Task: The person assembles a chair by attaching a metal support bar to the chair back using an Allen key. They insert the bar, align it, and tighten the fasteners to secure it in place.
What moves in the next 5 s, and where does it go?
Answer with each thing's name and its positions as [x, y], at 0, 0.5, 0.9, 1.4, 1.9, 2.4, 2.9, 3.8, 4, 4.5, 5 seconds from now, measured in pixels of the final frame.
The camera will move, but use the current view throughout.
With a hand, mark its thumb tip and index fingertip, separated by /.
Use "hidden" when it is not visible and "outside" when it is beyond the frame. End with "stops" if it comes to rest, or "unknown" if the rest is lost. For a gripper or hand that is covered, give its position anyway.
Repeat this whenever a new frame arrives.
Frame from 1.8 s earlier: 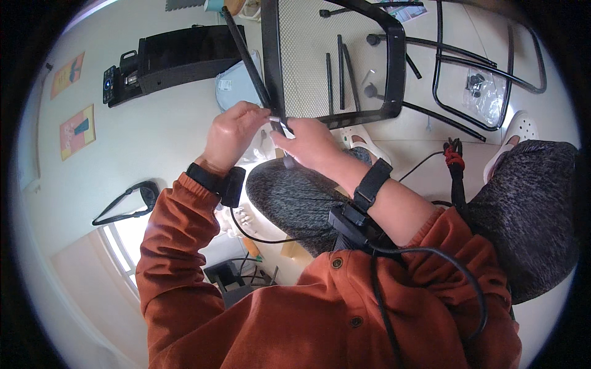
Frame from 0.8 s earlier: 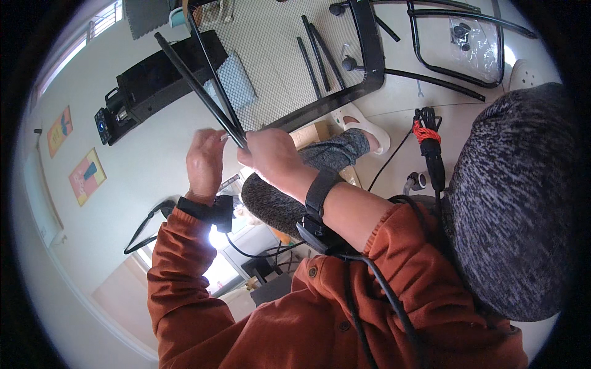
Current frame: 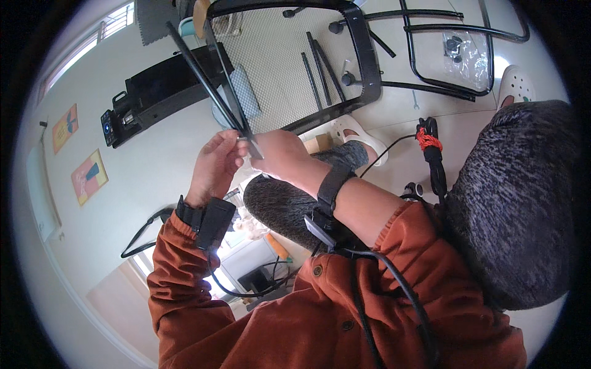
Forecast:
black mesh frame panel: [291, 63] [293, 54] [292, 54] [288, 51] [285, 52] [284, 53] [282, 51] [288, 48] stops
black support bar with caster: [217, 98] [220, 98] [221, 99] [225, 94] [228, 99] [229, 100] [226, 95] [223, 89] [221, 88] [222, 86] [222, 96]
silver Allen key: [244, 140] [239, 119] [237, 130] [243, 134] [242, 137] [238, 128] [233, 119] [249, 134] [250, 133] [241, 128] [234, 123]
left hand: [232, 137]/[238, 135] [241, 122]/[235, 124] [222, 116]/[229, 120] [249, 153]/[254, 153] [248, 147]/[258, 164] [240, 115]/[262, 111] [226, 106]/[228, 101] [244, 128]/[262, 134] [241, 124]/[261, 130] [244, 125]/[237, 105] [222, 115]/[221, 117]
right hand: [251, 164]/[260, 152] [251, 153]/[264, 144] [252, 152]/[267, 147] [256, 144]/[273, 136] [263, 150]/[266, 142] [268, 157]/[269, 133] [268, 153]/[273, 133] [259, 152]/[265, 135] [258, 152]/[260, 134] [262, 151]/[266, 128] [261, 152]/[265, 131]

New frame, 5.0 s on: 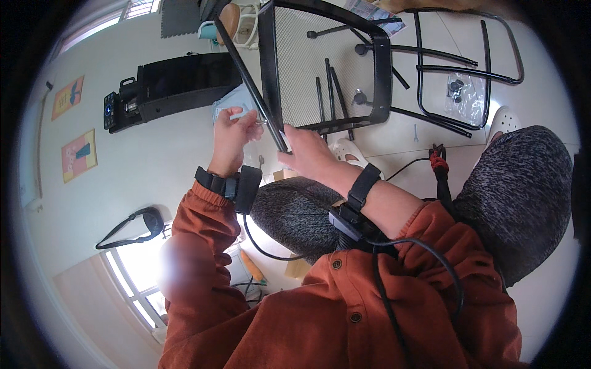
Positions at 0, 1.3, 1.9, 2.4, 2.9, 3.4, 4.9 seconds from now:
black mesh frame panel: [325, 66] [325, 75] [325, 70] [319, 69] [312, 74] [292, 84] [314, 72]
black support bar with caster: [256, 94] [251, 104] [253, 106] [258, 105] [267, 103] [261, 105] [260, 106]
silver Allen key: [260, 123] hidden [261, 140] [272, 120] [265, 131] [269, 127] hidden
left hand: [251, 112]/[248, 114] [248, 132]/[246, 130] [253, 131]/[256, 134] [267, 134]/[264, 129] [264, 137]/[267, 135] [261, 134]/[262, 131] [263, 134]/[257, 132]
right hand: [281, 155]/[288, 137] [274, 158]/[273, 134] [275, 161]/[277, 125] [283, 159]/[283, 132] [292, 152]/[286, 127] [283, 132]/[290, 131] [274, 135]/[275, 128]

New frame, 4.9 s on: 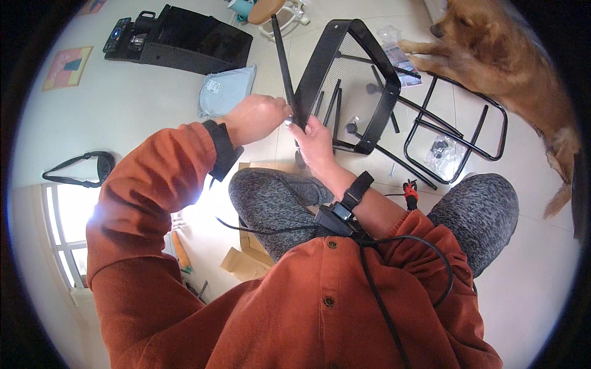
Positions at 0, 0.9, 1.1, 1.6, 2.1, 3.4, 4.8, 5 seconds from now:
black mesh frame panel: [348, 88] [350, 87] [350, 87] [347, 90] [337, 94] [332, 97] [338, 91] [338, 91]
black support bar with caster: [289, 92] [291, 91] [287, 101] [283, 105] [278, 106] [289, 98] [278, 113] [277, 109]
left hand: [281, 117]/[276, 113] [285, 113]/[280, 111] [287, 115]/[279, 121] [274, 118]/[277, 116] [271, 120]/[262, 133] [266, 117]/[259, 130] [266, 126]/[264, 126] [270, 127]/[268, 124]
right hand: [290, 123]/[291, 117] [287, 125]/[290, 124] [300, 121]/[295, 126] [297, 121]/[290, 119] [291, 130]/[289, 123] [301, 133]/[286, 123] [288, 121]/[283, 134] [291, 122]/[281, 135]

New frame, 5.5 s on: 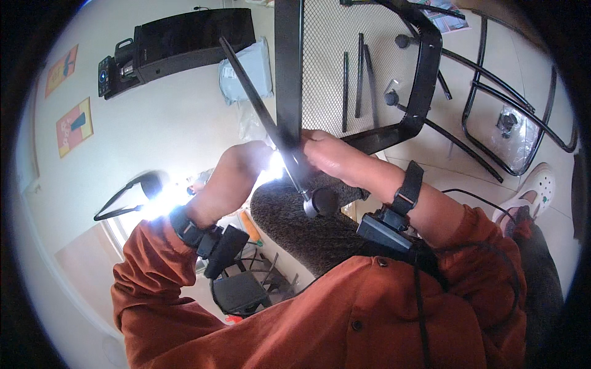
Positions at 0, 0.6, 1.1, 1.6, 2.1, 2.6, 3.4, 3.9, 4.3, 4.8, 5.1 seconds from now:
black mesh frame panel: [356, 69] [351, 68] [338, 78] [327, 85] [310, 99] [315, 99] [335, 68] [342, 73] [355, 64] [369, 62] [373, 69]
black support bar with caster: [271, 127] [279, 117] [282, 102] [289, 101] [275, 105] [275, 98] [298, 81] [299, 71] [316, 67] [304, 67] [301, 71]
silver Allen key: [267, 155] [267, 152] [274, 130] [260, 131] [269, 129] [279, 127] [290, 120] [284, 122] [280, 120] [270, 132] [268, 136]
left hand: [271, 150]/[266, 166] [261, 158]/[269, 158] [267, 136]/[274, 134] [254, 128]/[270, 127] [294, 119]/[310, 113] [277, 132]/[284, 122] [275, 125]/[280, 119] [276, 131]/[276, 124] [275, 122]/[274, 116] [263, 128]/[269, 129] [251, 134]/[262, 138]
right hand: [296, 141]/[287, 154] [297, 158]/[300, 138] [303, 140]/[322, 127] [325, 151]/[339, 120] [322, 144]/[332, 119] [320, 126]/[333, 138] [319, 147]/[342, 144] [295, 142]/[309, 123] [294, 134]/[307, 114] [290, 131]/[306, 111] [288, 152]/[287, 136]

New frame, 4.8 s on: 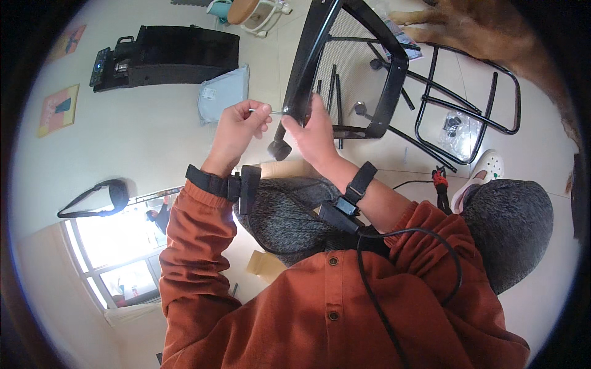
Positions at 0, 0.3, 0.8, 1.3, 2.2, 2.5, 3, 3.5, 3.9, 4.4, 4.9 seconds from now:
silver Allen key: [272, 113] [274, 112] [274, 110] [273, 108] [279, 115] [278, 130] [280, 126] [282, 129] [270, 111] [268, 103] [270, 110]
left hand: [269, 107]/[271, 112] [262, 107]/[267, 114] [275, 122]/[275, 117] [269, 112]/[267, 111] [277, 111]/[274, 117] [278, 107]/[277, 115] [277, 114]/[278, 106] [270, 120]/[280, 107] [268, 95]/[268, 110] [269, 114]/[273, 93] [272, 110]/[264, 110]
right hand: [286, 116]/[300, 102] [288, 125]/[289, 111] [286, 129]/[287, 124] [309, 109]/[310, 103] [289, 122]/[287, 114] [276, 125]/[293, 115] [275, 118]/[294, 114] stops

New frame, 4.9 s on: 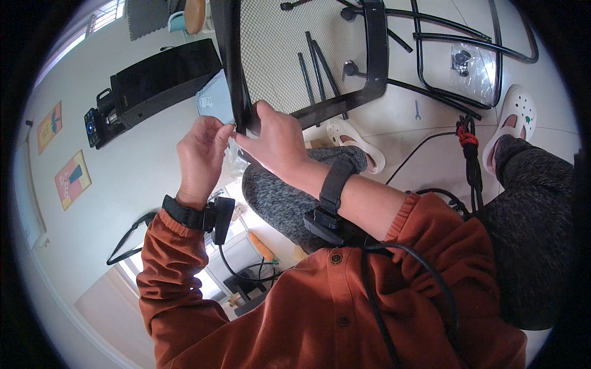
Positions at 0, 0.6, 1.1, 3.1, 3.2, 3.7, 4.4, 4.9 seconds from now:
left hand: [229, 128]/[225, 130] [224, 125]/[230, 124] [231, 129]/[227, 130] [220, 123]/[227, 136] [224, 132]/[232, 145] [229, 133]/[226, 127] [239, 134]/[235, 127] [239, 132]/[239, 129]
right hand: [237, 137]/[256, 121] [237, 138]/[256, 125] [238, 136]/[254, 121] [239, 139]/[255, 119] [239, 138]/[257, 121] [239, 138]/[256, 121] [254, 119]/[248, 117] [255, 112]/[244, 104]

